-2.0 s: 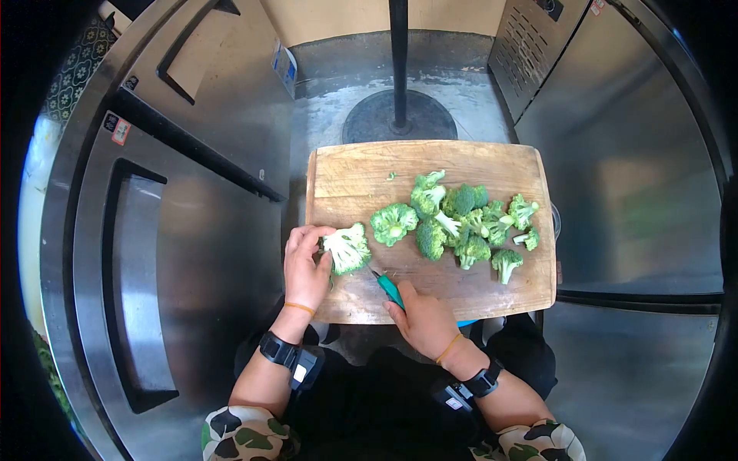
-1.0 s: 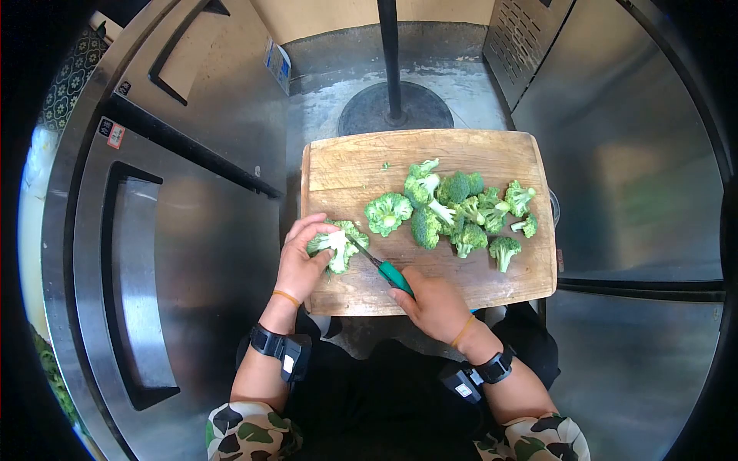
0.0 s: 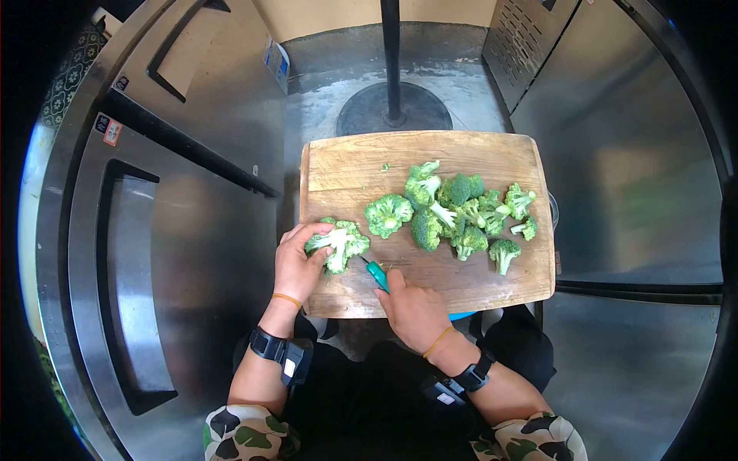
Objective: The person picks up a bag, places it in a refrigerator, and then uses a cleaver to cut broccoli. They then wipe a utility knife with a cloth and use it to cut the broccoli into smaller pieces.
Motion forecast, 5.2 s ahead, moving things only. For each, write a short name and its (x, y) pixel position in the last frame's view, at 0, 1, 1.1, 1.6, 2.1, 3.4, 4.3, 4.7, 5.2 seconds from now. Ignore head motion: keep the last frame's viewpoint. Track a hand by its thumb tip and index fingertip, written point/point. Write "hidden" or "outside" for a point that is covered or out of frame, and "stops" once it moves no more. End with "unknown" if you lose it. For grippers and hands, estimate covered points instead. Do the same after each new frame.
green-handled utility knife: (374, 271) (373, 265) (372, 264) (367, 259) (379, 252) (373, 279) (362, 265) stops
halved broccoli chunk: (337, 243) (338, 241) (338, 242) (338, 244) (330, 246) (340, 247) (339, 245) (334, 250) (332, 258)
broccoli slice with forked white stem: hidden hidden hidden hidden (352, 218) (356, 202) stops
left hand: (331, 252)/(329, 231) (329, 247)/(327, 230) (329, 247)/(326, 230) (330, 249)/(327, 231) (322, 252)/(313, 235) (338, 260)/(319, 245) (338, 253)/(321, 243) (340, 253)/(324, 239) (329, 265)/(324, 245)
right hand: (376, 293)/(395, 285) (377, 286)/(394, 280) (377, 285)/(394, 279) (372, 280)/(389, 275) (380, 274)/(396, 267) (374, 299)/(391, 289) (367, 286)/(384, 279) (368, 281)/(383, 274) (372, 280)/(388, 271)

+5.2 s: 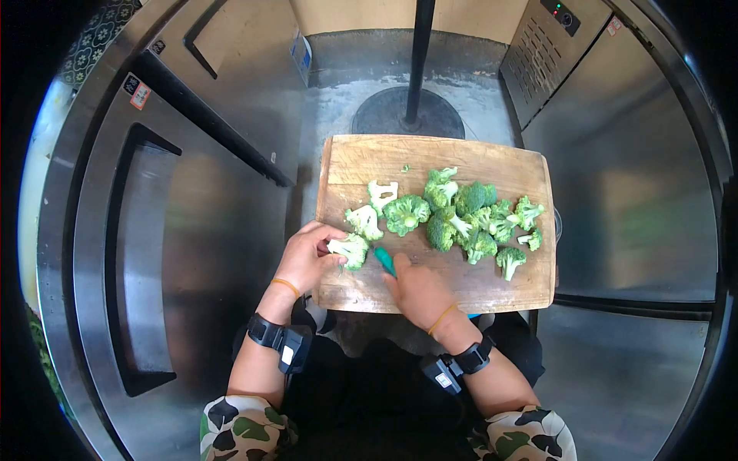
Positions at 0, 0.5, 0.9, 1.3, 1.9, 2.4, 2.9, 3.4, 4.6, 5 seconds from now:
green-handled utility knife: (383, 257) (390, 241) (384, 270) (385, 272) (378, 264) (387, 256) (386, 260) (388, 260) (370, 261) (371, 262)
left hand: (345, 256)/(343, 237) (348, 249)/(339, 236) (352, 254)/(342, 243) (352, 251)/(342, 243) (351, 249)/(341, 242) (339, 242)/(340, 227) (367, 250)/(361, 234) (341, 241)/(345, 226) (345, 242)/(334, 235) (342, 243)/(329, 236)
right hand: (388, 275)/(403, 267) (391, 268)/(407, 261) (389, 294)/(405, 284) (387, 292)/(401, 279) (381, 284)/(397, 275) (389, 277)/(404, 270) (388, 280)/(404, 275) (393, 279)/(408, 274) (373, 281)/(391, 274) (375, 282)/(388, 276)

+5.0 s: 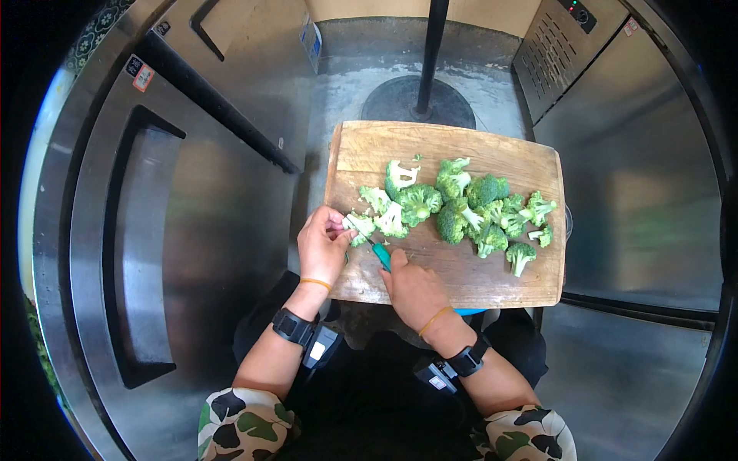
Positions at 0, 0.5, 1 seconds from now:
green-handled utility knife: (379, 252) (385, 253) (409, 232)
halved broccoli chunk: (359, 227) (361, 225) (371, 217)
left hand: (350, 232)/(337, 225) (352, 231)/(344, 220) (376, 227)/(362, 198)
right hand: (383, 273)/(397, 267) (388, 272)/(403, 267) (400, 254)/(412, 232)

